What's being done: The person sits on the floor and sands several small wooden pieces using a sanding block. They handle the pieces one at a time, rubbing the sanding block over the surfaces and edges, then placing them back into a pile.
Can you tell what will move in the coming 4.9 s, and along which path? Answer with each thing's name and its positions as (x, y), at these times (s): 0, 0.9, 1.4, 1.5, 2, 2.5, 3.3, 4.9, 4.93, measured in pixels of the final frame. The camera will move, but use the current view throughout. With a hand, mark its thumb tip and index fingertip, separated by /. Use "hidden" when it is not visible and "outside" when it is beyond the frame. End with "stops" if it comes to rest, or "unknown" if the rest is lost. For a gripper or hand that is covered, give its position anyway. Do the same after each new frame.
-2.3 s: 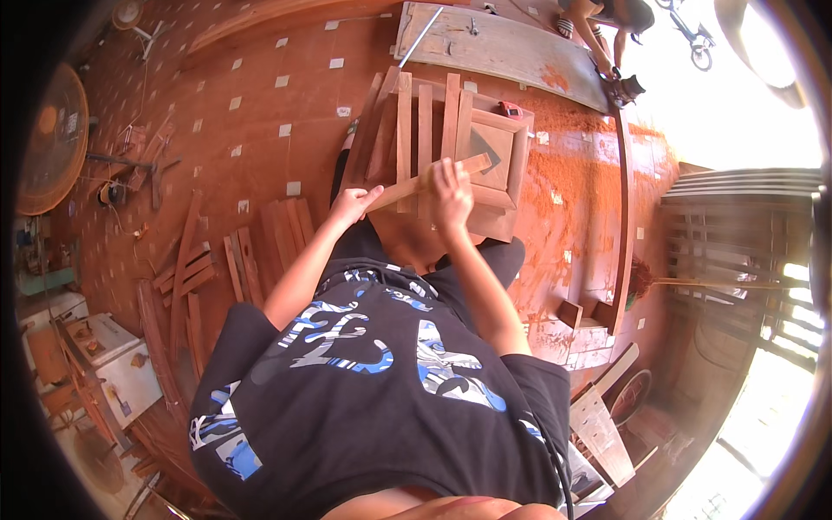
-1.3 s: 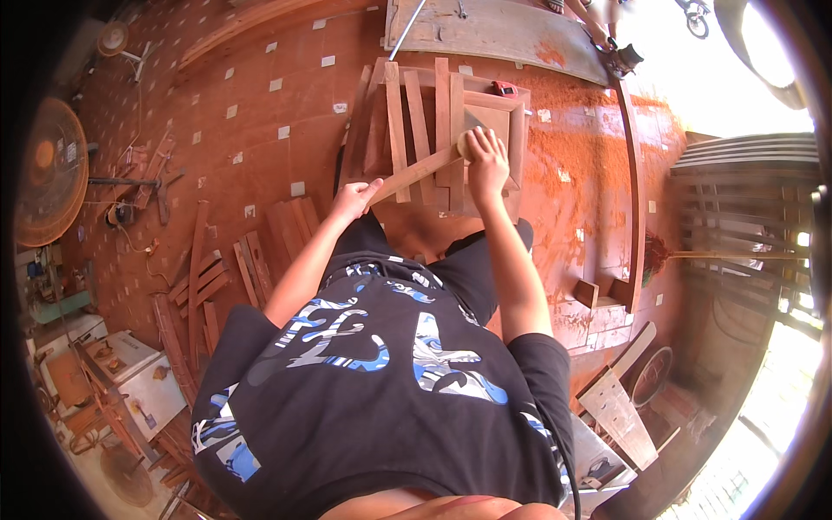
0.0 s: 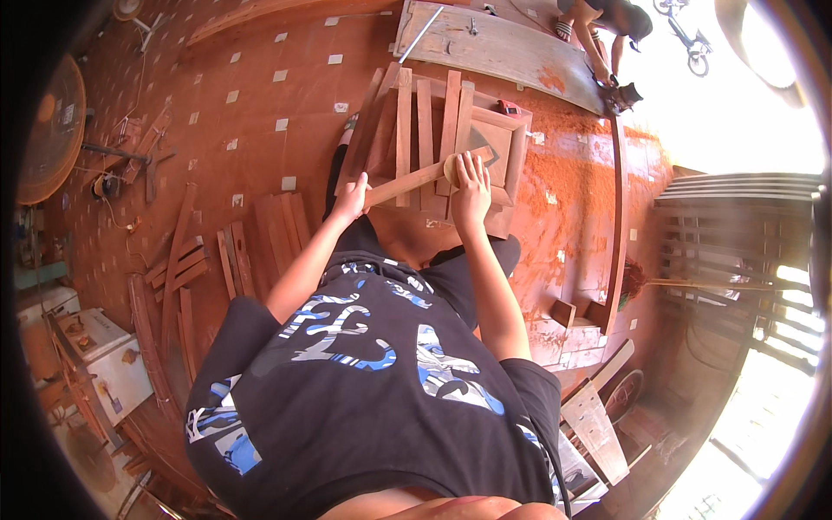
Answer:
round yellow sanding pad: (456, 169) (383, 201) (380, 203) (369, 214) (382, 202) (446, 181) (514, 237) (502, 244) (501, 244)
left hand: (363, 171)/(373, 196) (345, 170)/(376, 191) (371, 187)/(383, 195) (365, 187)/(378, 194) (372, 190)/(387, 196) (379, 195)/(381, 207) (405, 187)/(403, 168) (364, 217)/(358, 202) (369, 217)/(362, 199)
right hand: (459, 181)/(460, 155) (384, 214)/(379, 192) (391, 214)/(385, 191) (374, 228)/(364, 205) (378, 219)/(374, 190) (443, 194)/(441, 167) (516, 248)/(520, 219) (499, 261)/(505, 233) (498, 260)/(504, 233)

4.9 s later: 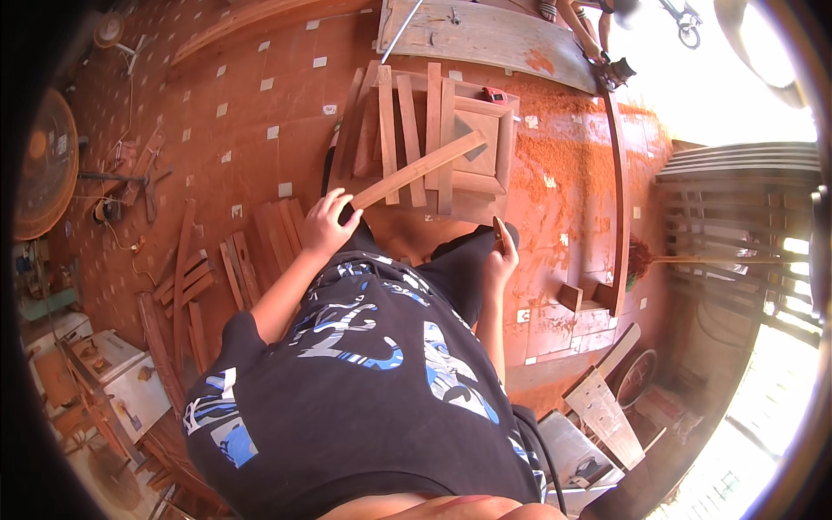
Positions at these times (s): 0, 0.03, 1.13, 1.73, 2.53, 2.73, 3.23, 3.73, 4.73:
round yellow sanding pad: (498, 229) (497, 229) (468, 118) (436, 139) (446, 139) (373, 191) (412, 155) (429, 138) (382, 198)
left hand: (357, 213)/(349, 199) (361, 213)/(353, 196) (369, 200)/(373, 188) (361, 200)/(369, 191) (362, 197)/(369, 189) (359, 198)/(367, 191) (361, 200)/(370, 191) (359, 199)/(369, 192) (357, 198)/(363, 189)
right hand: (496, 246)/(500, 218) (495, 246)/(499, 217) (476, 134)/(466, 112) (441, 154)/(432, 135) (452, 149)/(449, 131) (378, 209)/(372, 185) (425, 170)/(417, 146) (437, 149)/(426, 128) (394, 204)/(380, 183)

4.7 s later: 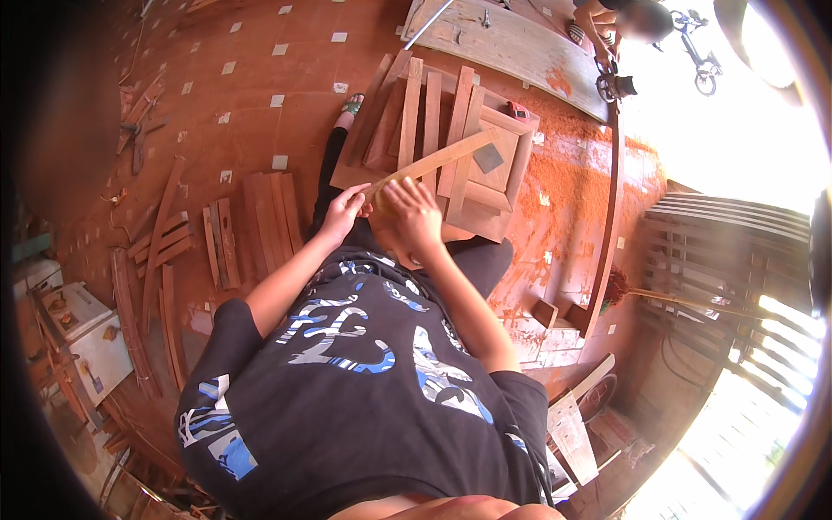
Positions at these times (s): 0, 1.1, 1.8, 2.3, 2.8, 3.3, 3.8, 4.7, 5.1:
round yellow sanding pad: (390, 198) (476, 136) (477, 135) (418, 163) (411, 166) (499, 144) (439, 150) (381, 187) (406, 164)
right hand: (401, 206)/(391, 183) (480, 149)/(476, 129) (475, 147)/(473, 125) (418, 179)/(418, 158) (410, 180)/(415, 157) (504, 156)/(500, 142) (439, 172)/(441, 144) (387, 206)/(385, 180) (417, 183)/(419, 164)

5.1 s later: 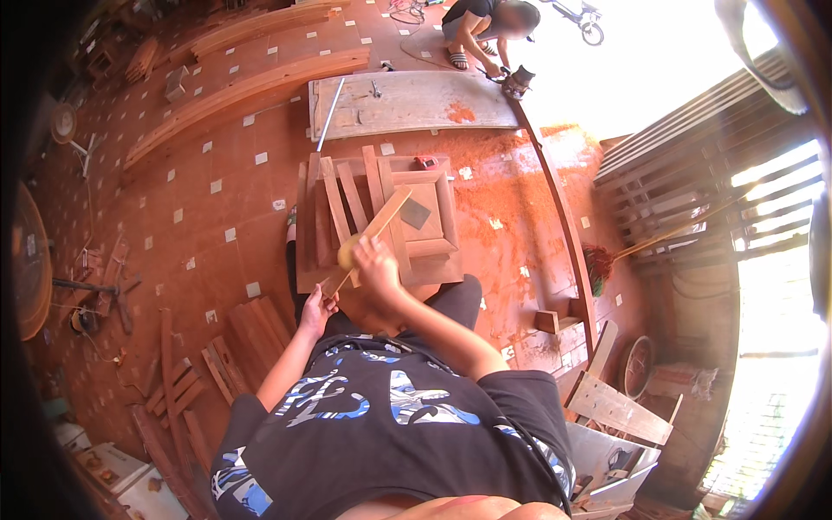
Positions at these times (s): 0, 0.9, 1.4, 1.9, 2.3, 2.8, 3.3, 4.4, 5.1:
round yellow sanding pad: (352, 252) (339, 285) (378, 250) (329, 293) (364, 241) (377, 240) (346, 263) (369, 240) (383, 222)
left hand: (320, 282)/(336, 279) (314, 280)/(331, 280) (316, 280)/(334, 282) (315, 279)/(332, 277) (317, 281)/(333, 283) (318, 281)/(331, 282) (317, 281)/(332, 284) (315, 280)/(326, 288) (347, 256)/(342, 252)
right hand: (369, 264)/(363, 247) (348, 294)/(344, 275) (386, 262)/(379, 239) (338, 310)/(323, 288) (366, 254)/(360, 230) (386, 253)/(376, 232) (360, 275)/(346, 256) (381, 249)/(372, 231) (391, 229)/(381, 213)

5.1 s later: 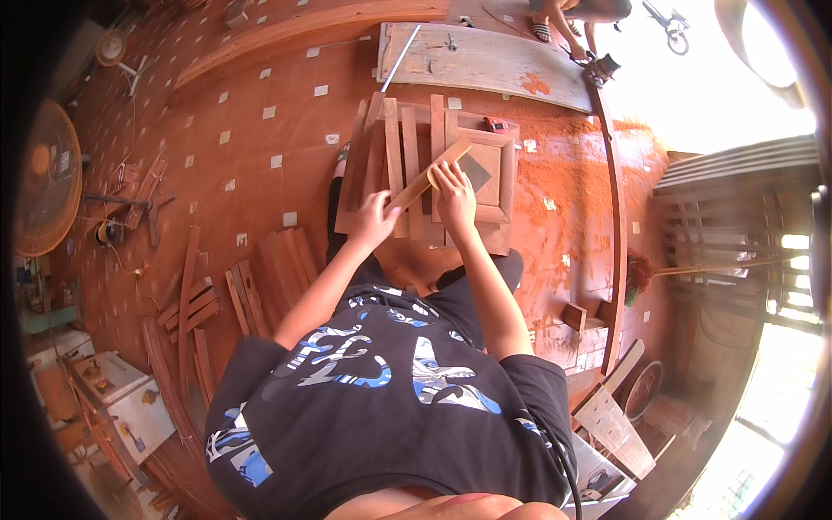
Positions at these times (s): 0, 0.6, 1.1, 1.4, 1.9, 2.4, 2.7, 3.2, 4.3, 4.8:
light brown wooden slat: (415, 190) (425, 183) (432, 177) (426, 183) (431, 179) (428, 182) stops
round yellow sanding pad: (438, 175) (440, 180) (450, 161) (434, 184) (462, 165) (460, 141) (429, 168) (439, 166) (441, 162) (438, 176)
left hand: (394, 203)/(389, 198) (422, 174)/(414, 155) (423, 179)/(419, 159) (422, 181)/(417, 159) stops
right hand: (445, 185)/(438, 166) (443, 189)/(437, 168) (454, 171)/(450, 151) (439, 191)/(435, 168) (465, 176)/(469, 156) (462, 153)/(459, 134) (435, 171)/(434, 155) (446, 172)/(440, 154) (447, 169)/(444, 152) (441, 182)/(442, 161)

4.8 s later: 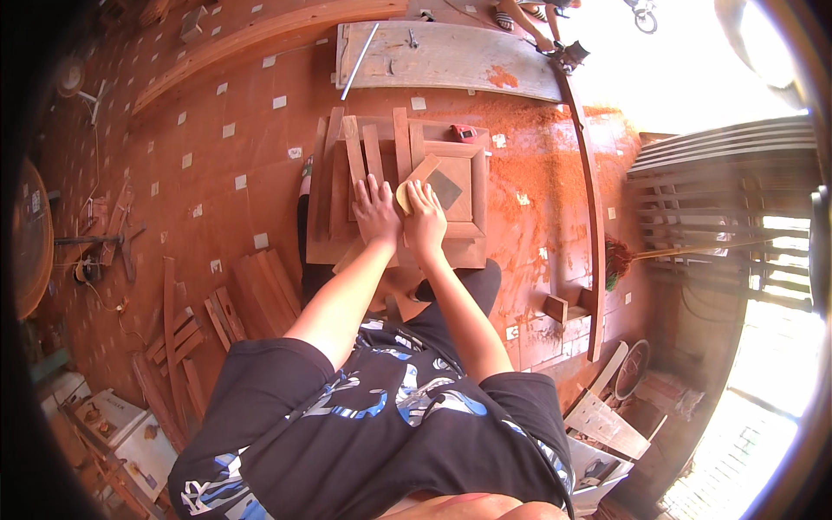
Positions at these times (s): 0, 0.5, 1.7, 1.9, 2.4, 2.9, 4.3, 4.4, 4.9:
light brown wooden slat: (394, 203) (394, 204) (395, 207) (398, 202) (394, 199) (402, 194) (408, 213) stops
round yellow sanding pad: (407, 196) (403, 165) (415, 168) (409, 185) (425, 153) (440, 216) (430, 203) (416, 202) (410, 182)
left hand: (388, 203)/(381, 184) (393, 203)/(382, 185) (393, 203)/(383, 186) (392, 197)/(382, 179) (390, 199)/(382, 180) (393, 191)/(384, 174) (392, 226)/(364, 228) (395, 219)/(362, 215) (397, 216)/(363, 208)
right hand: (411, 203)/(410, 181) (404, 175)/(409, 154) (416, 181)/(422, 158) (412, 198)/(416, 173) (431, 163)/(432, 146) (442, 222)/(441, 210) (435, 219)/(439, 193) (421, 215)/(428, 189) (405, 196)/(425, 163)

